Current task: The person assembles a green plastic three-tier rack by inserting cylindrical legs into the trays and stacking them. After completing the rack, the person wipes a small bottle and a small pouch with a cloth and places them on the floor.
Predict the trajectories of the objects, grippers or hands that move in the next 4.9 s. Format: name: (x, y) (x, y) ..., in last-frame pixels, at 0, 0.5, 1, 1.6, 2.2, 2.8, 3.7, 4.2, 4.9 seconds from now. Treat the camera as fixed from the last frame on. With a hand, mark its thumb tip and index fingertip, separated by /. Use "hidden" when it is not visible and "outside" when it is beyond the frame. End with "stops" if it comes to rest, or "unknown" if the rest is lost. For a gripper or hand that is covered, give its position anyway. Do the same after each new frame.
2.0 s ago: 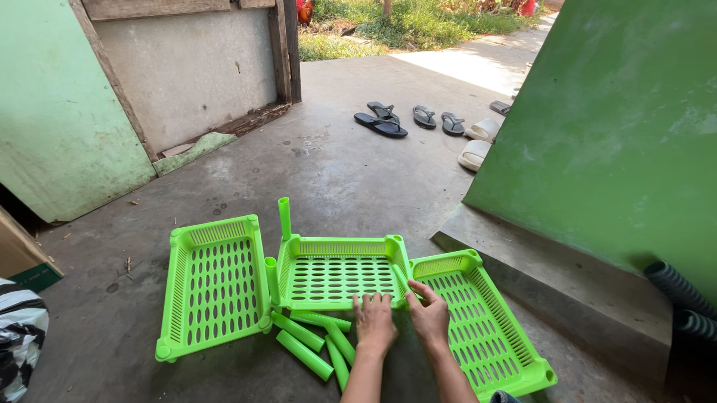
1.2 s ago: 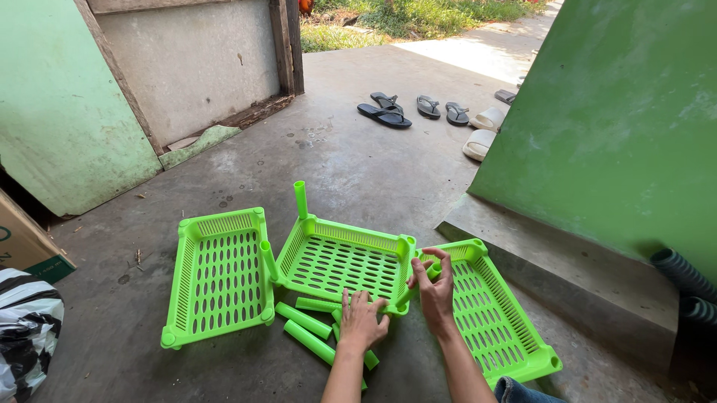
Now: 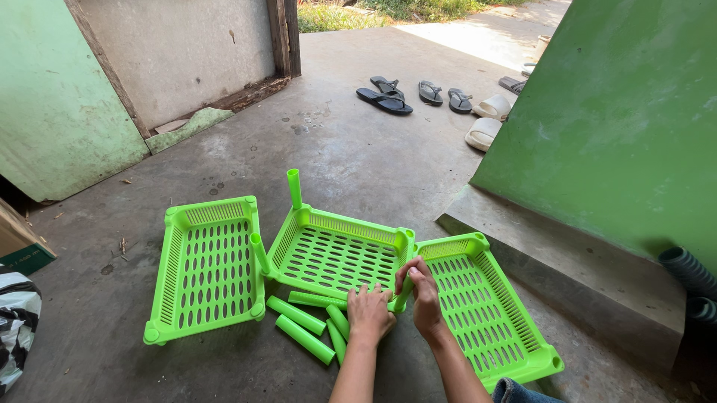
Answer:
green plastic slotted tray: (341, 259) (339, 258) (339, 261) (339, 240) (331, 244) (344, 255) (348, 240) (352, 262) (349, 261)
green plastic cylindrical leg: (404, 291) (403, 294) (402, 300) (395, 288) (361, 296) (317, 287) (319, 283) (299, 299) (294, 296)
green plastic cylindrical leg: (338, 321) (338, 321) (338, 321) (338, 321) (392, 310) (432, 302) (460, 299) (416, 306) (394, 305)
left hand: (383, 311)/(390, 295) (382, 312)/(389, 298) (408, 308)/(401, 277) (392, 295)/(400, 280) (364, 305)/(371, 291) (321, 306)/(302, 266) (365, 295)/(386, 279) (387, 336)/(379, 308) (393, 325)/(380, 313)
right hand: (413, 272)/(404, 276) (414, 281)/(402, 285) (411, 278)/(400, 279) (371, 350)/(380, 338) (402, 305)/(407, 295) (448, 276)/(440, 265) (493, 268)/(468, 281) (431, 278)/(416, 294) (402, 278)/(389, 299)

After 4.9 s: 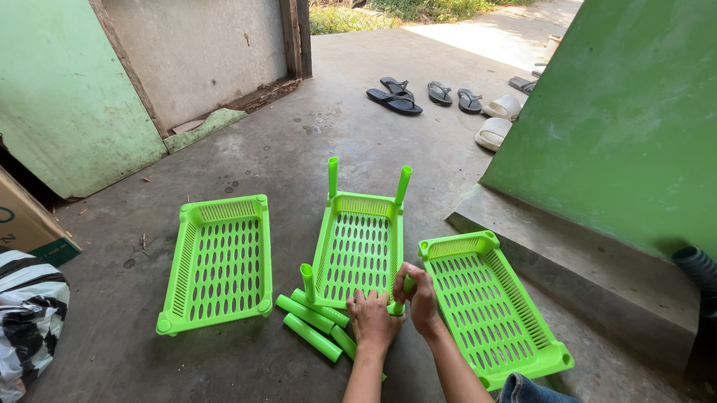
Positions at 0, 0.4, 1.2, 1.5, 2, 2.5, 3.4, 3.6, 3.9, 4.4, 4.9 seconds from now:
green plastic slotted tray: (358, 253) (357, 247) (355, 228) (331, 210) (327, 210) (358, 237) (372, 285) stops
green plastic slotted tray: (490, 309) (490, 309) (490, 309) (490, 309) (491, 303) (483, 272) (400, 221) (400, 221) (397, 219) (400, 222) (397, 232)
green plastic cylindrical leg: (308, 283) (308, 283) (295, 225) (263, 194) (260, 201) (292, 203) (311, 224) (312, 220) (309, 217) hidden hidden
green plastic cylindrical leg: (404, 292) (401, 287) (374, 270) (328, 238) (324, 249) (324, 268) (308, 304) stops
left hand: (402, 315)/(389, 303) (402, 311)/(389, 307) (366, 291)/(366, 277) (327, 266)/(320, 244) (329, 259)/(317, 246) (333, 275)/(322, 260) (290, 202)/(306, 198) (297, 194)/(329, 193) (293, 198)/(323, 194) (314, 190)/(325, 193) (312, 198)/(311, 195)
right hand: (411, 268)/(399, 288) (411, 273)/(399, 293) (428, 276)/(425, 267) (430, 307)/(446, 284) (446, 312)/(446, 288) (444, 299)/(437, 271) (425, 259)/(408, 248) (431, 261)/(414, 247) (428, 261)/(409, 246) (423, 265)/(403, 251) (414, 278)/(398, 253)

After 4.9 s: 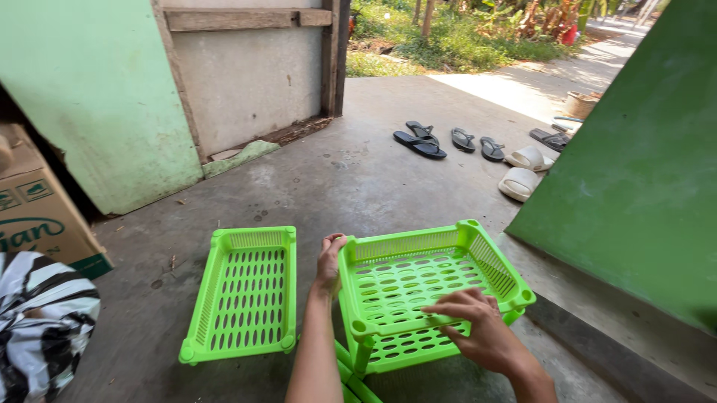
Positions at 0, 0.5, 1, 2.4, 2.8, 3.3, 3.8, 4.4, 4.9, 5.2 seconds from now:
green plastic slotted tray: (428, 282) (431, 278) (389, 277) (394, 295) (396, 291) (396, 287) (398, 274) (404, 274) (400, 276) (397, 274)
left hand: (343, 237)/(341, 234) (397, 255)/(378, 236) (502, 276)/(471, 262) (487, 318)/(477, 289) (488, 316)/(476, 288) (487, 349)/(464, 326) (485, 335)/(471, 317) (485, 327)/(474, 309) (478, 324)/(474, 312) (476, 323)/(474, 311)
right hand: (444, 332)/(429, 304) (518, 273)/(522, 267) (516, 299)/(491, 297) (496, 271)/(469, 267) (473, 267)/(463, 252) (483, 261)/(479, 261) (496, 318)/(465, 321) (508, 317)/(458, 303) (483, 317)/(476, 308) (480, 316)/(480, 302)

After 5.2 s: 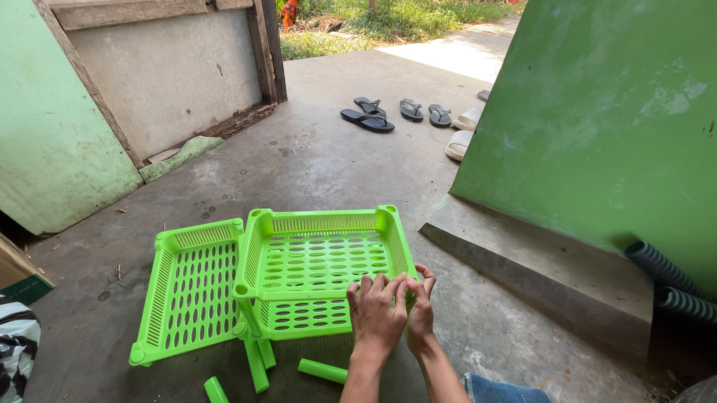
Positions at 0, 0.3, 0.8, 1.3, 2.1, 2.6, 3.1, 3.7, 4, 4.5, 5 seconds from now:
green plastic slotted tray: (325, 255) (327, 258) (343, 264) (359, 250) (363, 249) (362, 250) (366, 251) (366, 251) (366, 251) (366, 251) (372, 249)
green plastic cylindrical leg: (250, 317) (250, 317) (283, 326) (313, 334) (326, 332) stops
green plastic cylindrical leg: (324, 371) (324, 371) (324, 371) (324, 371) (324, 371) (324, 371) (324, 371) (315, 389) (290, 387) (317, 328) (324, 303)
left hand: (404, 288)/(403, 276) (406, 290)/(404, 276) (295, 293)/(278, 276) (307, 285)/(299, 282) (318, 295)/(308, 294) (315, 303)/(320, 312) (301, 306)/(311, 311) (280, 333)/(282, 339) (288, 333)/(288, 336) (283, 316)/(279, 304) (307, 318)/(321, 308)
right hand: (412, 280)/(414, 267) (414, 282)/(419, 269) (418, 276)/(436, 276) (339, 304)/(317, 306) (337, 296)/(339, 300) (329, 302)/(308, 307) (341, 303)/(319, 299) (327, 391)/(328, 367) (302, 381)/(300, 363) (322, 313)/(328, 301) (330, 267)/(333, 262)

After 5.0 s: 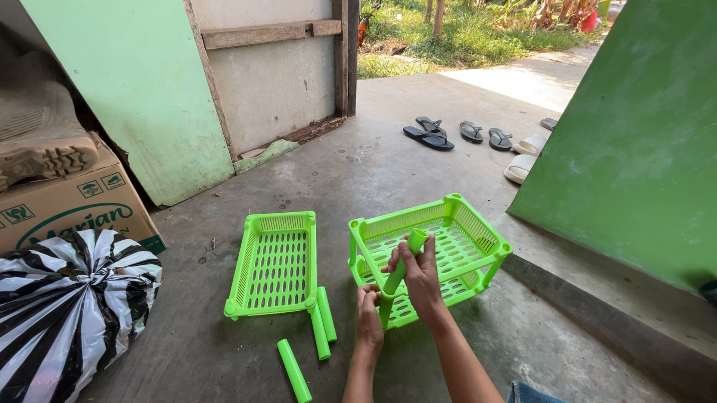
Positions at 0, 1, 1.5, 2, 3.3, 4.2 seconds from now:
green plastic slotted tray: (443, 288) (443, 288) (443, 288) (443, 288) (443, 288) (413, 304)
green plastic cylindrical leg: (403, 263) hidden hidden (393, 274) (403, 280) (394, 277)
green plastic cylindrical leg: (326, 315) (326, 315) (326, 315) (326, 315) (410, 214) (506, 241)
left hand: (369, 291)/(380, 287) (406, 227)/(415, 236) (395, 235)/(405, 255) (342, 296)/(331, 289) (391, 248)/(387, 234) (458, 286)/(463, 269)
right hand: (403, 243)/(405, 239) (411, 253)/(391, 247) (411, 258)/(390, 252) (422, 253)/(393, 252) (429, 213)/(418, 204) (501, 236)/(514, 235)

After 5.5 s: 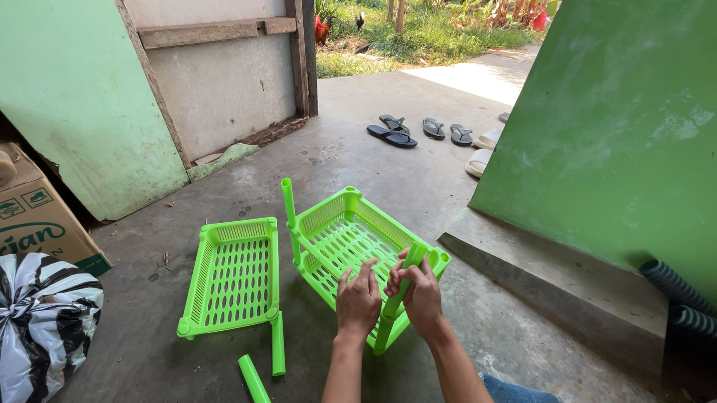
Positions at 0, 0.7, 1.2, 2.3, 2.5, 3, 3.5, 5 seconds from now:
green plastic slotted tray: (334, 291) (334, 291) (334, 291) (334, 291) (334, 291) (387, 301) (359, 311) (347, 322)
green plastic slotted tray: (364, 249) (360, 244) (360, 244) (360, 244) (362, 249) (376, 235) (378, 250) (371, 255)
green plastic cylindrical leg: (289, 204) (289, 204) (289, 204) (289, 204) (288, 201) (332, 160) (369, 167) (368, 172)
green plastic cylindrical leg: (403, 280) (393, 288) (395, 286) (392, 284) (392, 297) (366, 256) (314, 245) (298, 250)
green plastic cylindrical leg: (278, 344) (278, 344) (278, 344) (278, 344) (278, 344) (278, 344) (278, 344) (314, 305)
left hand: (371, 275)/(376, 263) (365, 249)/(385, 246) (389, 259)/(398, 276) (415, 283)/(382, 268) (400, 301)/(349, 293) (371, 274)/(339, 255) (324, 269)/(320, 246) (323, 295)/(306, 297)
right hand: (403, 271)/(401, 255) (415, 264)/(385, 280) (406, 271)/(385, 270) (422, 245)/(421, 245) (418, 246)/(427, 231) (428, 253)/(437, 239) (413, 281)/(420, 280) (347, 304)/(349, 285)

